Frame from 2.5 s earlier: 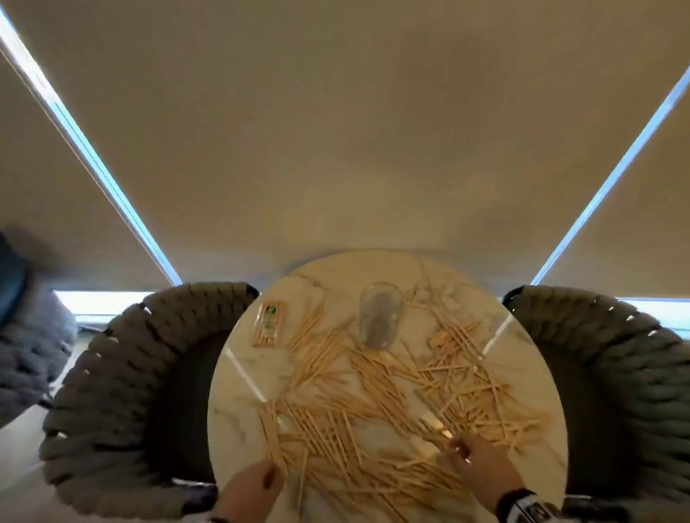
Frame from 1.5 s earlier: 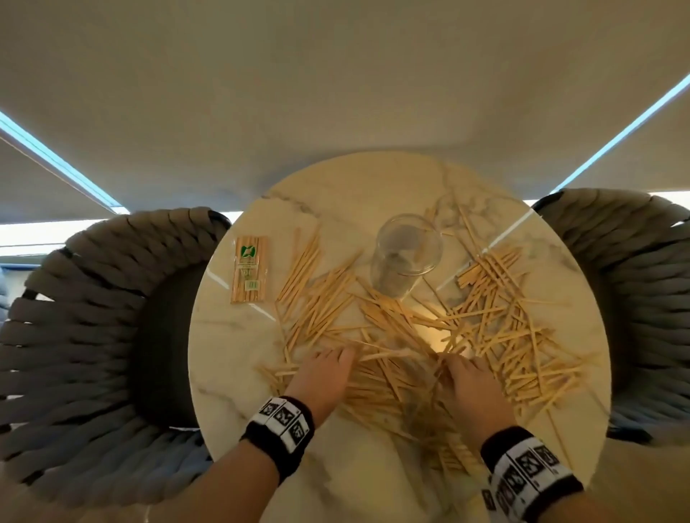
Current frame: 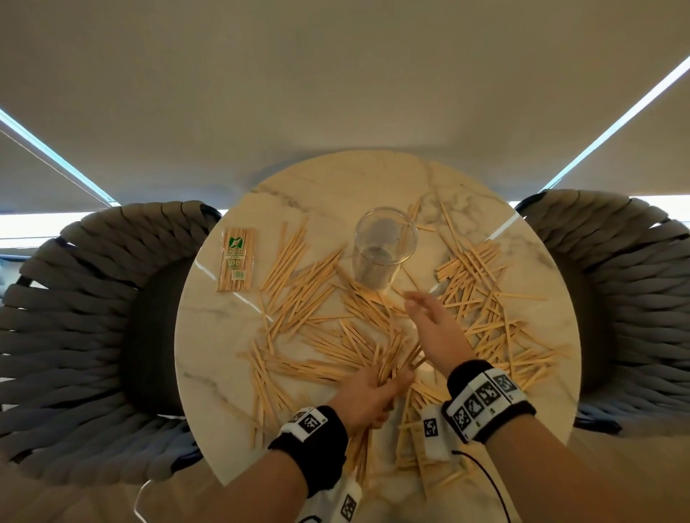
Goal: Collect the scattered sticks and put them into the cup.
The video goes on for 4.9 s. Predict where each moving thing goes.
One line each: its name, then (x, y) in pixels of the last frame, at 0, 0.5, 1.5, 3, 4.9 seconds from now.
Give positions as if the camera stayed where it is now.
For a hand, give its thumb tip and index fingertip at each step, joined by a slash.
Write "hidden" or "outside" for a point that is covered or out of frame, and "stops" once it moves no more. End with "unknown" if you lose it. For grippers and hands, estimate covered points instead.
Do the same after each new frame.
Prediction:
bundle of wooden sticks: (379, 394) (400, 381) (376, 319) (380, 330) (387, 256)
left hand: (413, 372)/(397, 388) (433, 376)/(425, 378) (394, 287)/(393, 318) (373, 276)/(376, 294) (385, 261)/(384, 256)
right hand: (409, 301)/(400, 300) (410, 304)/(393, 315) (396, 320)/(361, 353) (377, 352)/(395, 381) (539, 441)/(540, 463)

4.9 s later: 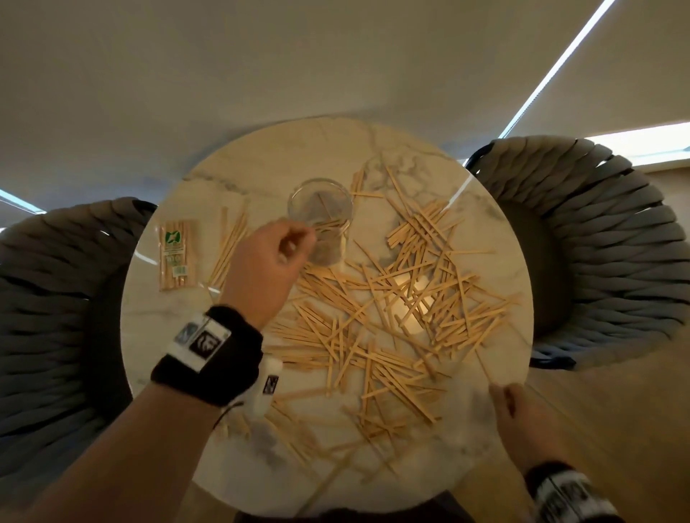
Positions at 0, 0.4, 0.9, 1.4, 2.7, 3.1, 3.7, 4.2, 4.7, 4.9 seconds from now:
bundle of wooden sticks: (329, 329) (328, 333) (331, 315) (370, 303) (362, 348) (354, 318) (381, 294) (370, 308) (354, 297) (362, 299)
left hand: (311, 237)/(311, 231) (334, 358)/(333, 311) (311, 326)/(328, 309) (390, 288)/(384, 296) (399, 344)/(391, 349) (369, 283)/(371, 303) (394, 269)/(403, 290) (351, 272)/(357, 252) (332, 238)/(352, 258) (356, 250)/(364, 272)
right hand: (493, 389)/(495, 408) (454, 315)/(485, 330) (449, 317)/(453, 327) (415, 316)/(420, 327) (379, 283)/(366, 305) (409, 275)/(382, 284) (403, 280)/(371, 324) (392, 304)/(382, 350) (399, 309)/(381, 347) (399, 306)/(369, 338)

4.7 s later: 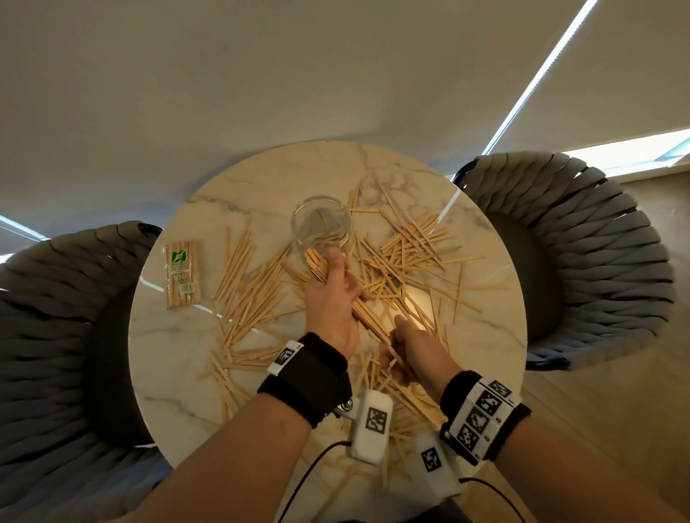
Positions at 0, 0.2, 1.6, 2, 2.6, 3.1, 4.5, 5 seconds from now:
bundle of wooden sticks: (356, 305) (364, 306) (373, 285) (304, 197) (328, 234) stops
bundle of wooden sticks: hidden hidden hidden hidden (325, 351) (289, 352) (342, 344) (357, 360)
left hand: (335, 249)/(354, 266) (358, 259)/(366, 278) (379, 256)/(384, 276) (332, 180)/(326, 203) (321, 330)/(319, 323) (293, 365)/(290, 345) (348, 330)/(352, 346) (381, 364)/(368, 374)
right hand: (399, 314)/(384, 350) (400, 311)/(372, 343) (413, 318)/(398, 353) unknown

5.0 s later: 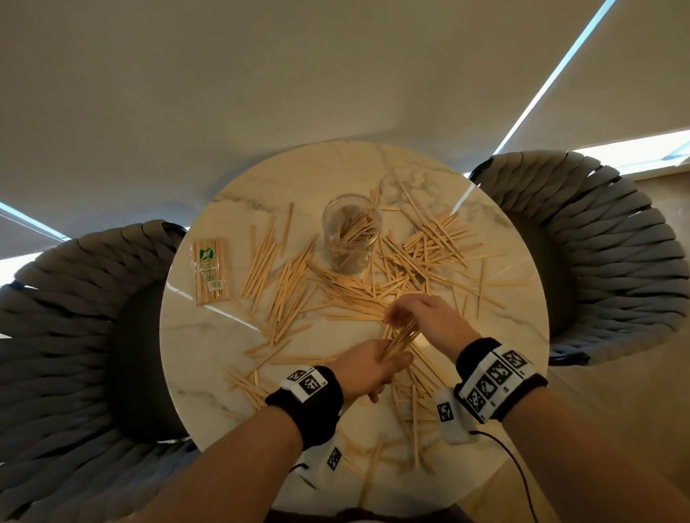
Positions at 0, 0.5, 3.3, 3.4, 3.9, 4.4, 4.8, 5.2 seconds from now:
bundle of wooden sticks: (386, 354) (355, 328) (354, 227) stops
bundle of wooden sticks: (281, 283) (281, 283) hidden hidden (285, 293) (325, 317) (353, 320) (339, 327)
left hand: (415, 357)/(402, 366) (350, 268)/(362, 312) unknown
right hand: (399, 300)/(387, 320) (414, 293)/(379, 311) unknown

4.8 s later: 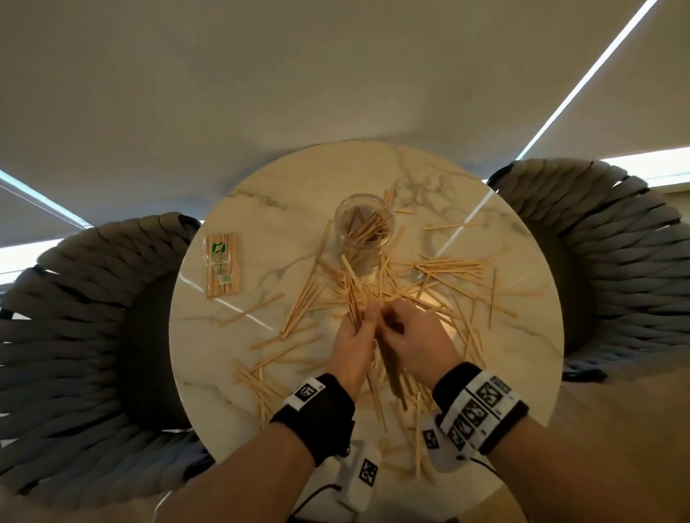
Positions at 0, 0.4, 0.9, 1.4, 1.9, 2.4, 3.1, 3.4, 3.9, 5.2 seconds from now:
bundle of wooden sticks: (361, 321) (345, 330) (361, 341) (364, 332) (384, 349) (356, 302) (370, 312) (372, 313) (377, 316) (400, 296)
left hand: (375, 301)/(386, 311) (352, 312)/(364, 326) (382, 324)/(375, 344) (372, 304)/(391, 319) (416, 346)/(403, 355) (325, 240)/(346, 273) (354, 267)/(361, 269) (351, 269)/(362, 263) (375, 260)/(375, 270) (415, 275)/(409, 288)
right hand: (373, 318)/(373, 318) (375, 327)/(372, 319) (419, 283)/(414, 279) (379, 310)/(387, 285) (402, 280)/(384, 294) (393, 320)/(371, 356) (383, 303)/(374, 346) (380, 308)/(378, 351) (368, 326)/(380, 351) (397, 352)/(418, 364)

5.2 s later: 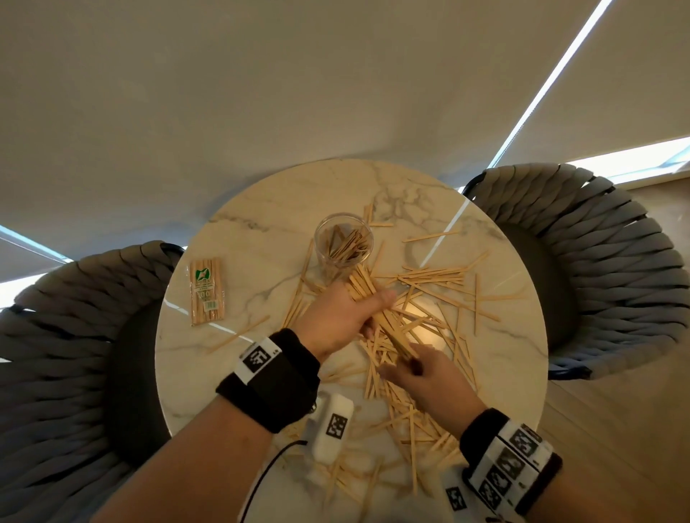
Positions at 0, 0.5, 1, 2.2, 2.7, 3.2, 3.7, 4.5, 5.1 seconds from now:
bundle of wooden sticks: (382, 313) (364, 275) (350, 245) stops
bundle of wooden sticks: hidden (346, 313) (346, 313) (336, 319) (317, 322) (346, 326) (358, 335) (367, 355) (351, 333)
small bunch of wooden sticks: hidden (396, 362) (396, 362) (395, 335) (392, 336) (383, 334) (372, 350) hidden hidden

